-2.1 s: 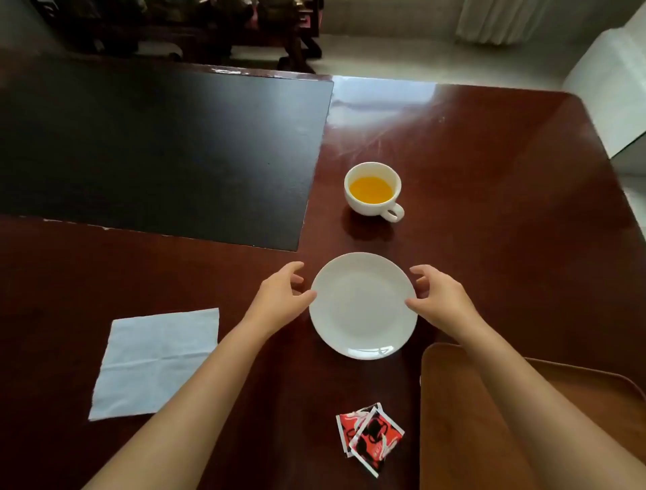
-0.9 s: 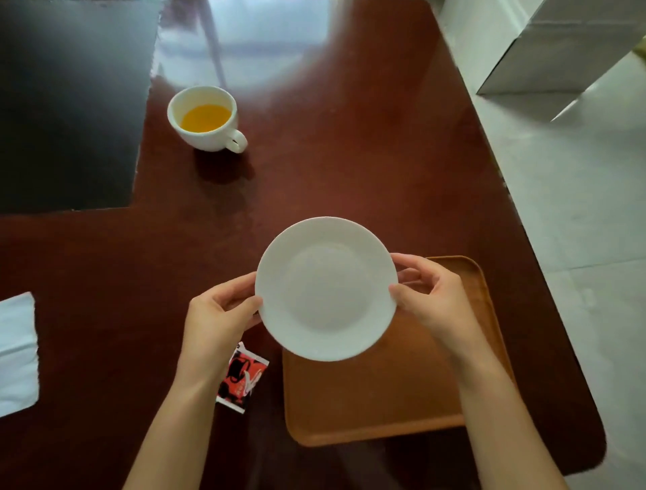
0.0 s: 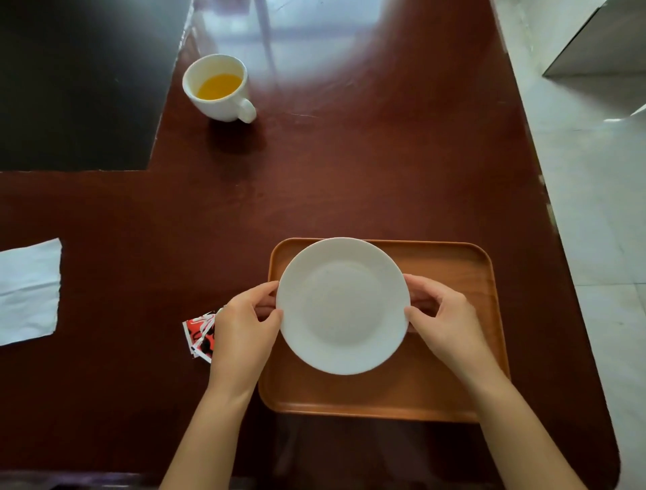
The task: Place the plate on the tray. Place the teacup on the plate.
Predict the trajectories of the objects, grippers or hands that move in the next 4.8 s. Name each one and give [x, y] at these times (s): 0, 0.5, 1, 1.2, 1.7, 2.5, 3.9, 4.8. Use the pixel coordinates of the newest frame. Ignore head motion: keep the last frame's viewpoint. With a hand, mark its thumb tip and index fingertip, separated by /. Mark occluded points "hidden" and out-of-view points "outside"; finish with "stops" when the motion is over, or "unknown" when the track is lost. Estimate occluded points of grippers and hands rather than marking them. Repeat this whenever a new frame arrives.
white teacup with tea: [218, 88] [218, 88] [218, 88] [218, 88] [218, 88] [214, 115] [242, 153] [338, 288]
left hand: [284, 303]/[280, 276] [272, 299]/[270, 271] [241, 245]/[233, 214] [197, 200]/[189, 165] [200, 106]/[171, 24] [209, 145]/[192, 85] [222, 190]/[208, 126] [329, 330]/[309, 254]
right hand: [396, 304]/[395, 272] [399, 298]/[402, 269] [328, 225]/[326, 206] [280, 183]/[279, 161] [224, 109]/[210, 24] [225, 145]/[211, 67] [282, 170]/[272, 126] [380, 297]/[368, 257]

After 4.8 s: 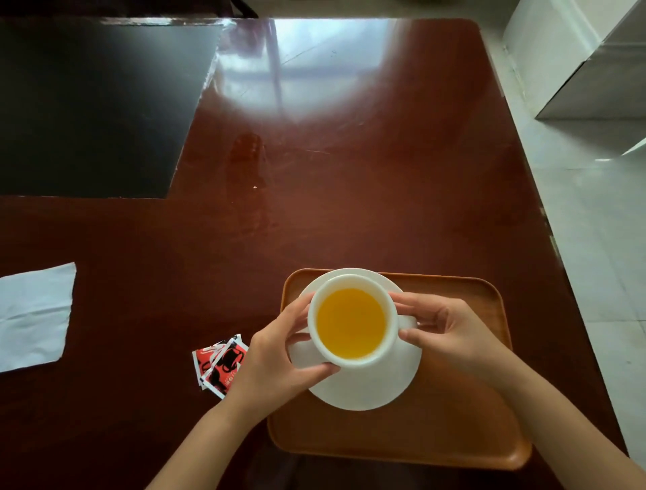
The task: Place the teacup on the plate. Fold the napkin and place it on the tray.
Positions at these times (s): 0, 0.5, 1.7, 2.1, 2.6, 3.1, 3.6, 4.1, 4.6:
left hand: [344, 364]/[325, 286] [335, 371]/[316, 278] [335, 364]/[318, 301] [271, 346]/[246, 315] [51, 410]/[21, 367] outside outside outside outside
right hand: [394, 331]/[383, 291] [414, 338]/[408, 308] [412, 341]/[408, 324] [319, 336]/[322, 323] [131, 395]/[121, 356] outside outside outside/[14, 288] [20, 334]/[43, 292]

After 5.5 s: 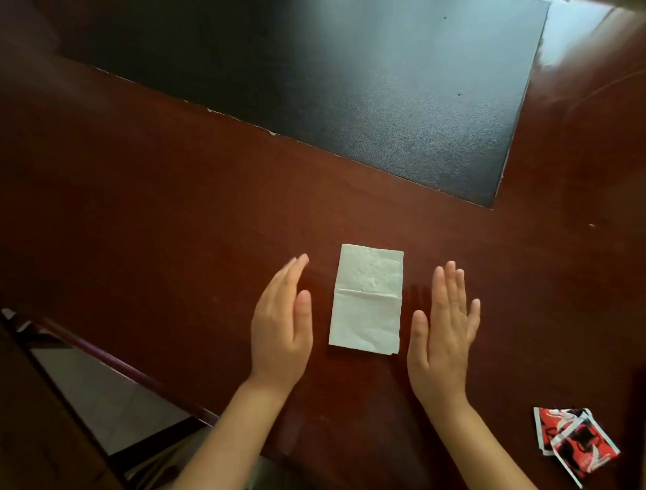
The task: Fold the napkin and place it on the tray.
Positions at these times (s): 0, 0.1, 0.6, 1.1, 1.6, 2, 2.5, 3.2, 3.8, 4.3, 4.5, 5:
white paper napkin: [367, 298] [367, 298] [369, 298] [367, 299] [367, 295] [369, 293] [367, 268] [365, 268] [370, 270] [382, 265] [409, 240] [544, 217]
left hand: [306, 285]/[307, 254] [333, 285]/[323, 240] [364, 301]/[357, 255] [343, 367]/[346, 316] [345, 348]/[347, 310] [336, 303]/[344, 290] [338, 275]/[323, 239] [338, 280]/[328, 241] [343, 267]/[321, 252] [358, 259]/[355, 255] [386, 238]/[381, 231] [477, 195]/[481, 192]
right hand: [419, 305]/[437, 265] [398, 305]/[412, 262] [375, 306]/[386, 264] [376, 310]/[385, 266] [386, 320]/[385, 321] [386, 334]/[387, 299] [387, 279]/[404, 244] [385, 284]/[394, 246] [383, 284]/[396, 244] [385, 269]/[405, 229] [415, 243]/[436, 216] [553, 212]/[558, 206]

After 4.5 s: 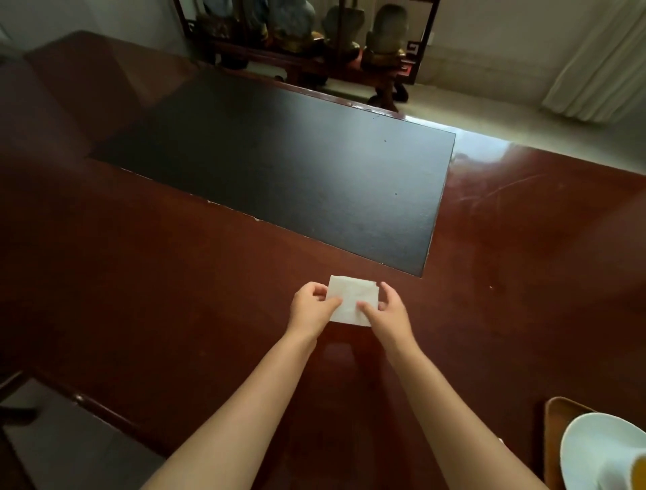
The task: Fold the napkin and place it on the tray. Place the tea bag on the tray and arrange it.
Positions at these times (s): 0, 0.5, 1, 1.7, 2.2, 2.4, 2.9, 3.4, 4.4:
white paper napkin: [352, 300] [406, 278] [494, 386] outside outside outside outside outside outside
left hand: [337, 299]/[333, 294] [381, 271]/[381, 269] [474, 391]/[468, 389] outside outside outside outside outside outside
right hand: [359, 302]/[376, 282] [424, 281]/[426, 278] [540, 439]/[548, 440] outside outside outside outside outside outside

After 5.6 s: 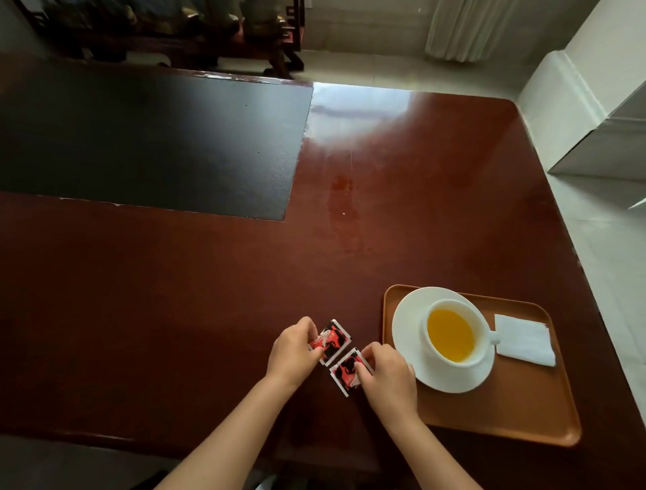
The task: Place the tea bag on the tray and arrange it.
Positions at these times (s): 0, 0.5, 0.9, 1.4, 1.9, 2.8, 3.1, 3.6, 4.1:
red and black tea bag: [331, 341] [286, 317] [318, 296] [329, 293] [399, 322] [560, 405] [532, 401] stops
red and black tea bag: [350, 372] [370, 325] [354, 290] [336, 290] [406, 323] [576, 408] [546, 403] [549, 404] [552, 401]
left hand: [318, 346]/[315, 337] [282, 322]/[291, 320] [308, 294]/[322, 291] [334, 293]/[339, 284] [395, 326]/[403, 314] [553, 403]/[538, 384] [528, 398]/[519, 390] [537, 411]/[532, 389] [537, 437]/[537, 398]
right hand: [355, 359]/[360, 358] [376, 332]/[368, 312] [360, 293]/[361, 292] [342, 292]/[354, 286] [410, 320]/[408, 313] [577, 405]/[588, 405] [545, 395]/[549, 393] [534, 424]/[533, 386] [545, 425]/[545, 389]

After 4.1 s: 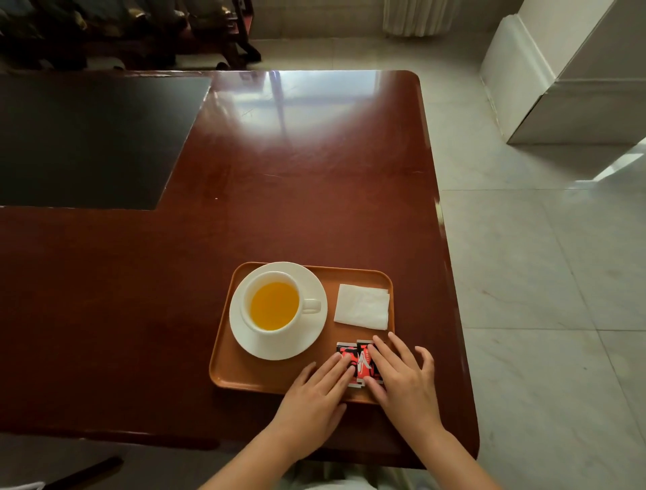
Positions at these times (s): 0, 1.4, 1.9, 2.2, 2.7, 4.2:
red and black tea bag: [347, 362] [335, 370] [335, 370] [335, 370] [335, 370] [345, 361]
left hand: [345, 396]/[355, 359] [229, 298]/[227, 291] [231, 309]/[233, 307] [230, 317]/[231, 314] [229, 320]/[232, 317] [352, 401]/[351, 354]
right hand: [368, 385]/[372, 352] [319, 316]/[325, 303] [319, 320]/[322, 312] [315, 326]/[320, 313] [312, 321]/[312, 303] [368, 331]/[355, 304]

